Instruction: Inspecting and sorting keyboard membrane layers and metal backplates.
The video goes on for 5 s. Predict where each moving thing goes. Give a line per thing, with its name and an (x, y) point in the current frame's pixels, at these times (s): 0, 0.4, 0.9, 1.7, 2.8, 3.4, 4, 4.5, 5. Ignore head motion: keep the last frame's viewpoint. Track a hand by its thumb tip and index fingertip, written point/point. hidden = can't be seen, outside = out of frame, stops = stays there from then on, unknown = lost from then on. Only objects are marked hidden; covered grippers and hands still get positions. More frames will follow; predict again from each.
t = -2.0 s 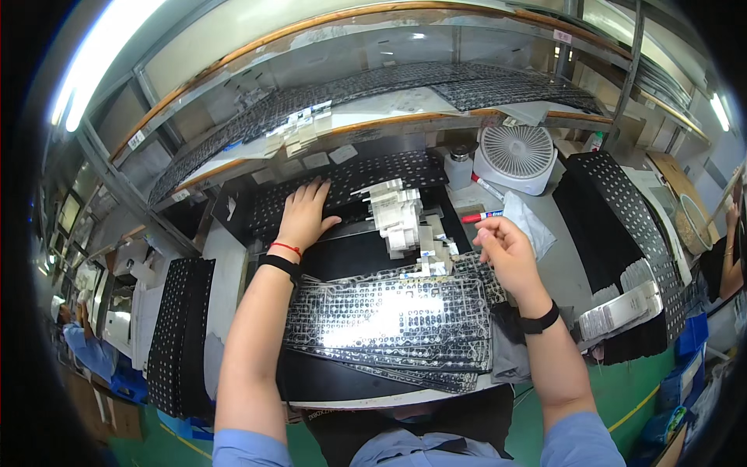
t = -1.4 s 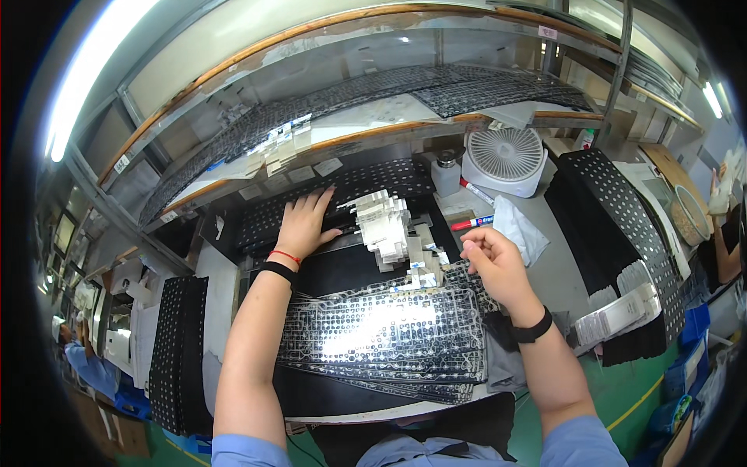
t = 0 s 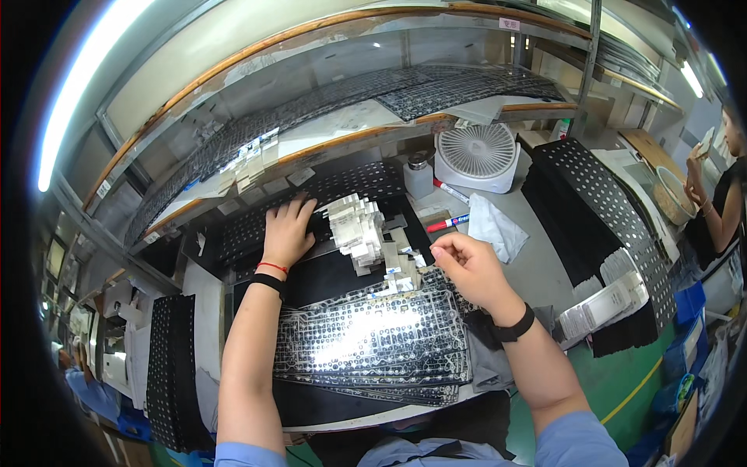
stack of black keyboard membranes with ribbon tails: (310, 209) (305, 210) (308, 213) (326, 300) (321, 327) (316, 331) (318, 319) (320, 332) (320, 333)
left hand: (306, 233)/(314, 199) (296, 220)/(302, 191) (293, 224)/(295, 193) (272, 298)/(273, 268) (322, 347)/(311, 279) (231, 359)/(215, 321) (203, 331)/(209, 307) (199, 343)/(214, 311) (206, 329)/(209, 308)
right hand: (435, 253)/(434, 252) (435, 252)/(435, 251) (438, 253)/(437, 252) (476, 211)/(460, 213) (432, 331)/(422, 251) (444, 328)/(435, 266) (430, 316)/(445, 246) (462, 293)/(448, 255) (448, 348)/(438, 274)

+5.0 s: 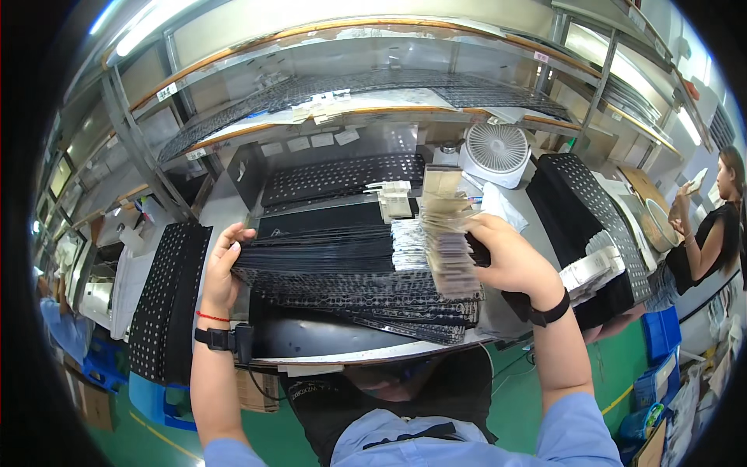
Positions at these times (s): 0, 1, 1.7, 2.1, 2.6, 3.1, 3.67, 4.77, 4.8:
left hand: (236, 244)/(244, 225) (230, 238)/(251, 229) (311, 282)/(290, 207) (354, 273)/(351, 207) (355, 286)/(350, 213) (355, 287)/(352, 216) stops
right hand: (466, 283)/(465, 219) (438, 276)/(458, 206) (441, 277)/(459, 219) (443, 274)/(461, 216) (445, 292)/(467, 225) (422, 301)/(439, 243) (426, 294)/(446, 236) (425, 293)/(451, 196) (425, 293)/(447, 199)

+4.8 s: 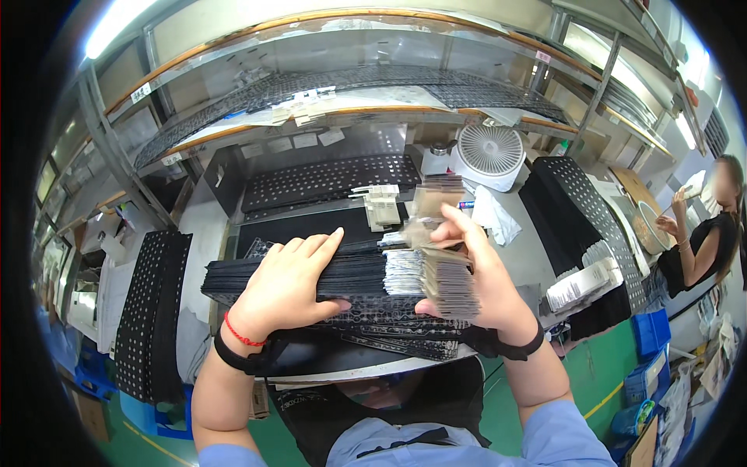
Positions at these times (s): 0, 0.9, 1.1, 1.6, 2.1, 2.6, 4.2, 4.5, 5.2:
right hand: (416, 315)/(441, 213) (414, 317)/(440, 252) (430, 326)/(442, 244) (431, 233)/(447, 213) (455, 238)/(472, 181) (445, 241)/(483, 198) (438, 230)/(460, 206) (432, 241)/(441, 237) (420, 239)/(423, 227)

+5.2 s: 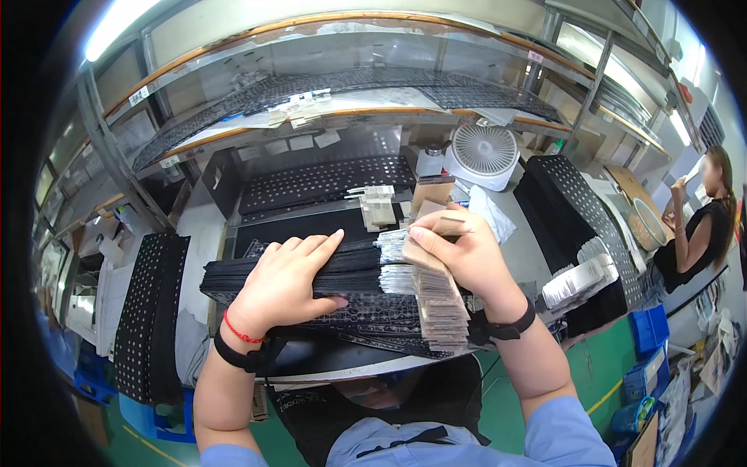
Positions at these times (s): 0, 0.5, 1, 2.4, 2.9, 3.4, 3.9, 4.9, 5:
left hand: (339, 303)/(338, 233) (340, 304)/(337, 233) (341, 303)/(339, 232) (409, 296)/(399, 222) (414, 285)/(405, 216) (293, 300)/(291, 235) (205, 272)/(217, 244) (196, 268)/(219, 237) (195, 263)/(219, 233)
right hand: (416, 238)/(419, 226) (441, 229)/(454, 187) (497, 243)/(466, 191) (417, 302)/(448, 199) (436, 290)/(456, 208) (444, 292)/(455, 228) (448, 287)/(473, 218) (455, 264)/(467, 214) (463, 258)/(469, 212)

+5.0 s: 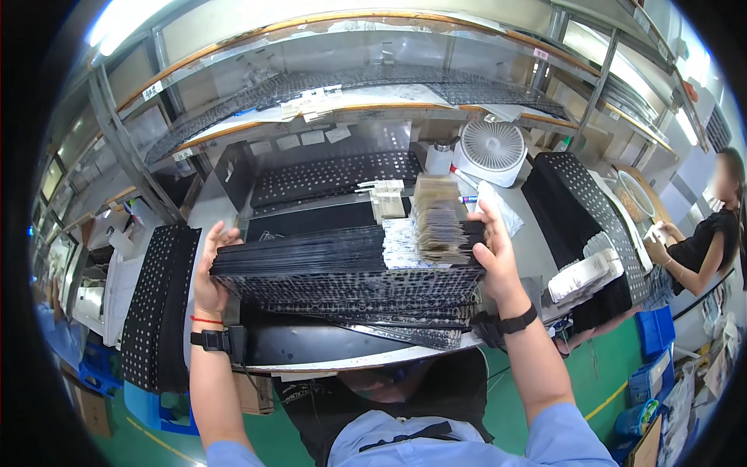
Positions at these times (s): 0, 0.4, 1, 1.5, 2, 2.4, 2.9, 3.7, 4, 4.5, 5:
left hand: (206, 252)/(229, 224) (202, 250)/(231, 225) (189, 247)/(228, 228) (215, 259)/(225, 227) (221, 257)/(228, 246) (221, 259)/(228, 250) (201, 248)/(234, 229) (194, 233)/(238, 215) (208, 235)/(229, 206) (358, 289)/(351, 234) (396, 290)/(375, 213)
right hand: (468, 249)/(475, 205) (472, 234)/(470, 207) (494, 241)/(469, 205) (468, 259)/(475, 211) (463, 267)/(466, 217) (443, 285)/(449, 210) (432, 288)/(438, 240) (437, 277)/(442, 226) (439, 277)/(444, 231) (430, 285)/(439, 232) (425, 284)/(436, 218)

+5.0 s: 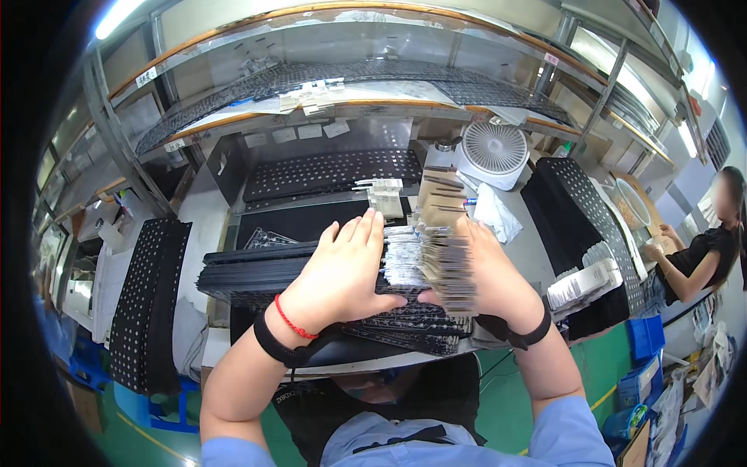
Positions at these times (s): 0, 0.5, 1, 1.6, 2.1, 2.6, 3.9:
right hand: (426, 291)/(440, 223) (436, 325)/(477, 201) (427, 321)/(442, 254) (436, 318)/(439, 262) (443, 299)/(439, 243) (441, 303)/(443, 227) (437, 302)/(431, 248)

